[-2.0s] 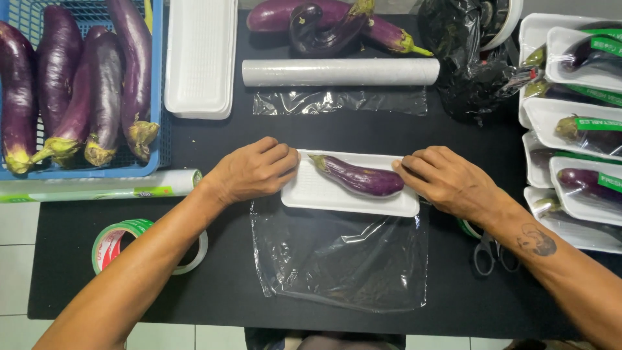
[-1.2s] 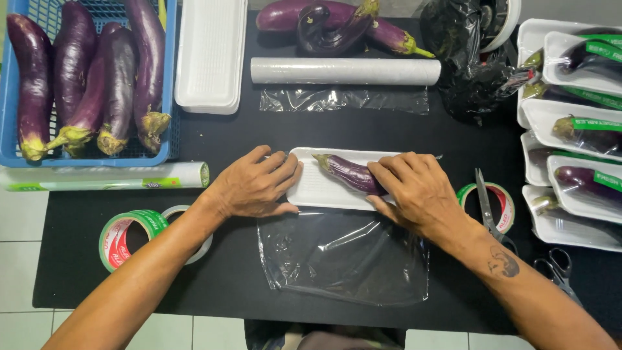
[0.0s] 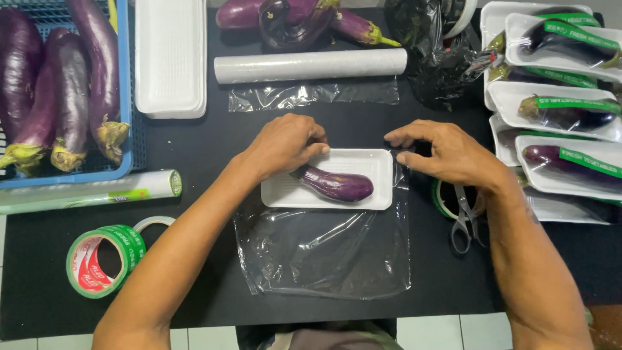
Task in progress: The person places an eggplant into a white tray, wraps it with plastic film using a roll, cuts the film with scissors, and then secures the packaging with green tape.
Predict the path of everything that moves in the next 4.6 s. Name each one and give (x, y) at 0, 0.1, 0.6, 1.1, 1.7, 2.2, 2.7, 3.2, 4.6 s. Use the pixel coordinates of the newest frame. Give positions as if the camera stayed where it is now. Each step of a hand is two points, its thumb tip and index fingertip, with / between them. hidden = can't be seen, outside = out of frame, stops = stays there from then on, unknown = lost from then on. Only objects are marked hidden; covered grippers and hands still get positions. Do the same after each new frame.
clear plastic film sheet: (324, 229) (325, 228) (328, 225) (329, 224) (329, 226) (328, 225) (329, 226) (335, 213) (332, 164)
left hand: (325, 146)/(324, 145) (317, 150)/(317, 148) (314, 154)/(313, 149) (314, 155)/(313, 148) (314, 155)/(315, 147) (270, 296)/(268, 288) (253, 298)/(259, 303) (251, 225)/(256, 221) (371, 127)/(367, 130)
right hand: (397, 151)/(386, 139) (401, 154)/(392, 143) (410, 146)/(405, 140) (410, 143)/(407, 141) (376, 145)/(369, 144) (411, 297)/(408, 280) (418, 287)/(416, 285) (458, 202)/(459, 197) (416, 177)/(415, 169)

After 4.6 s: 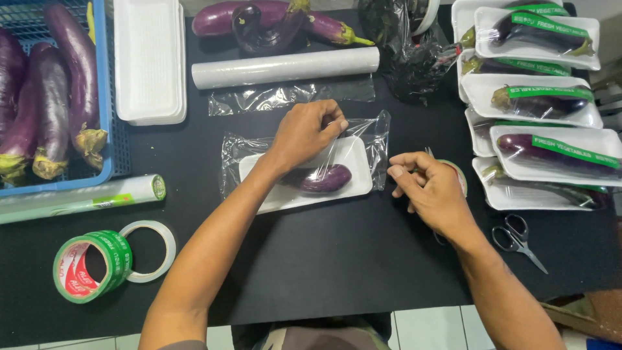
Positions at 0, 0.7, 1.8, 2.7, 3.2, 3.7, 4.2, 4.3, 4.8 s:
clear plastic film sheet: (309, 161) (312, 164) (305, 165) (303, 163) (297, 166) (296, 167) (305, 168) stops
left hand: (344, 123)/(341, 126) (339, 122)/(338, 125) (265, 151)/(263, 148) (278, 146)/(272, 150) (219, 146)/(215, 163) (212, 129)/(211, 148) (269, 130)/(268, 112) (281, 133)/(280, 120) (279, 133)/(279, 135)
right hand: (392, 170)/(391, 162) (405, 160)/(400, 170) (334, 118)/(334, 124) (339, 114)/(336, 122) (330, 120)/(333, 130) (336, 126)/(339, 137) stops

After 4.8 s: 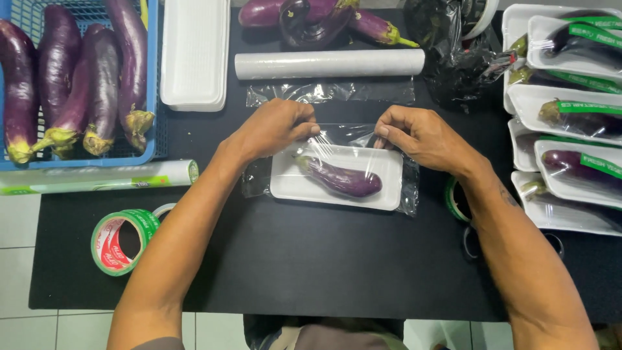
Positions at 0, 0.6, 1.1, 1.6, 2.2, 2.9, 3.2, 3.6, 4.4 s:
white foam tray: (336, 176) (336, 177) (338, 170) (340, 226) (341, 229) (339, 234) (340, 237) (336, 232) (337, 247)
clear plastic film sheet: (334, 168) (333, 169) (335, 159) (339, 236) (339, 237) (339, 230) (340, 231) (336, 228) (342, 241)
left hand: (315, 129)/(314, 131) (316, 140)/(310, 133) (314, 129)/(308, 128) (315, 239)/(301, 249) (312, 234)/(303, 236) (312, 236)/(294, 238) (310, 240)/(285, 237) (293, 219)/(267, 214) (349, 297)/(383, 246)
right hand: (377, 126)/(375, 135) (380, 146)/(378, 143) (391, 132)/(392, 138) (403, 257)/(405, 252) (399, 239)/(398, 243) (395, 231)/(424, 241) (394, 236)/(431, 240) (394, 236)/(432, 242) (395, 234)/(432, 235)

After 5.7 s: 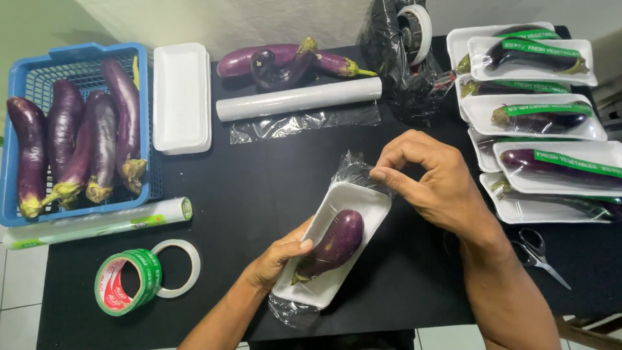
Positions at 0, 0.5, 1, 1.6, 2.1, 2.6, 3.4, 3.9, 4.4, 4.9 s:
white foam tray: (330, 245) (330, 242) (332, 249) (329, 249) (331, 252) (329, 251) (332, 251) (327, 247) (316, 239) (316, 239)
short purple eggplant: (331, 245) (329, 242) (330, 251) (329, 251) (330, 254) (329, 253) (331, 252) (326, 245) (317, 232) (317, 232)
clear plastic film sheet: (330, 238) (332, 237) (334, 242) (330, 244) (330, 248) (329, 247) (333, 245) (327, 242) (315, 242) (318, 239)
left hand: (312, 244)/(338, 210) (316, 229)/(340, 204) (315, 235)/(343, 216) (313, 236)/(343, 215) (315, 237)/(348, 218) (314, 235)/(347, 220) (310, 229)/(336, 213) (309, 213)/(330, 202) (326, 163)/(330, 151) (333, 161)/(330, 162)
right hand: (370, 171)/(380, 174) (389, 150)/(378, 155) (381, 160)/(383, 174) (370, 183)/(375, 193) (349, 188)/(345, 180) (350, 163)/(348, 172) (365, 173)/(359, 170) (357, 165)/(347, 155) (338, 161)/(331, 147) (338, 156)/(331, 147)

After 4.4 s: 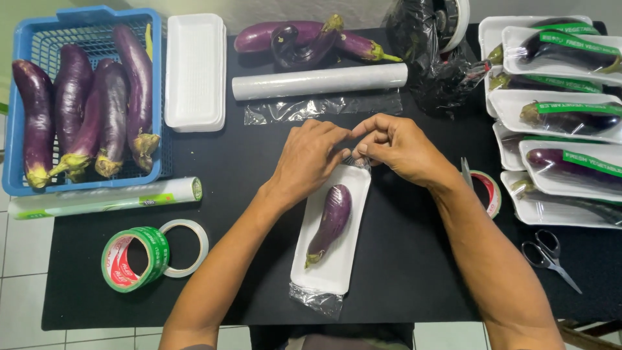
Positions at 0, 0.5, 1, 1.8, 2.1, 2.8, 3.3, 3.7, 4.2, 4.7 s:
white foam tray: (330, 229) (330, 229) (330, 229) (336, 226) (342, 229) (358, 251) (354, 249) (347, 236) (337, 232) (308, 199)
short purple eggplant: (330, 223) (330, 223) (330, 223) (340, 208) (340, 220) (356, 246) (353, 239) (347, 227) (335, 230) (308, 204)
clear plastic film sheet: (330, 230) (332, 228) (331, 228) (336, 227) (341, 229) (357, 251) (354, 251) (346, 240) (336, 239) (311, 206)
left hand: (348, 151)/(352, 138) (354, 149)/(351, 150) (354, 142)/(352, 142) (368, 221)/(341, 147) (365, 232)/(342, 149) (379, 260)/(363, 201) (375, 258)/(335, 162) (365, 245)/(343, 177) (357, 218)/(333, 181) (317, 174)/(295, 167)
right hand: (359, 150)/(352, 134) (358, 144)/(350, 135) (371, 135)/(355, 125) (349, 149)/(352, 155) (354, 144)/(357, 153) (358, 163)/(363, 175) (345, 181)/(361, 196) (339, 198)/(337, 196) (369, 173)/(353, 189) (356, 213)/(335, 214)

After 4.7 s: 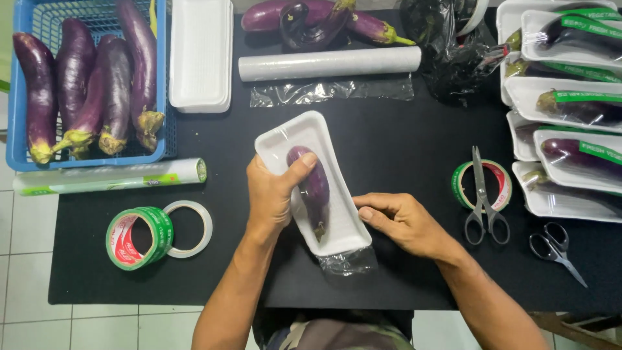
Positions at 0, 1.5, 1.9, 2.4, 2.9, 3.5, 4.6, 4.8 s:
white foam tray: (313, 184) (332, 210) (335, 215) (337, 228) (342, 205) (335, 211) (346, 203) (332, 187)
short purple eggplant: (313, 190) (331, 220) (331, 225) (332, 240) (332, 214) (326, 221) (335, 212) (332, 186)
clear plastic film sheet: (316, 191) (334, 199) (336, 202) (339, 212) (342, 195) (336, 205) (345, 204) (332, 187)
left hand: (323, 158)/(301, 151) (314, 201)/(372, 198) (315, 202)/(373, 203) (318, 231)/(375, 223) (334, 217)/(338, 162) (347, 197)/(319, 148) (371, 212)/(329, 150) (365, 189)/(308, 122)
right hand: (362, 199)/(340, 199) (374, 141)/(381, 143) (365, 140)/(369, 144) (361, 130)/(367, 142) (347, 121)/(353, 140) (328, 141)/(337, 156) (324, 190)/(321, 181) (383, 146)/(349, 138)

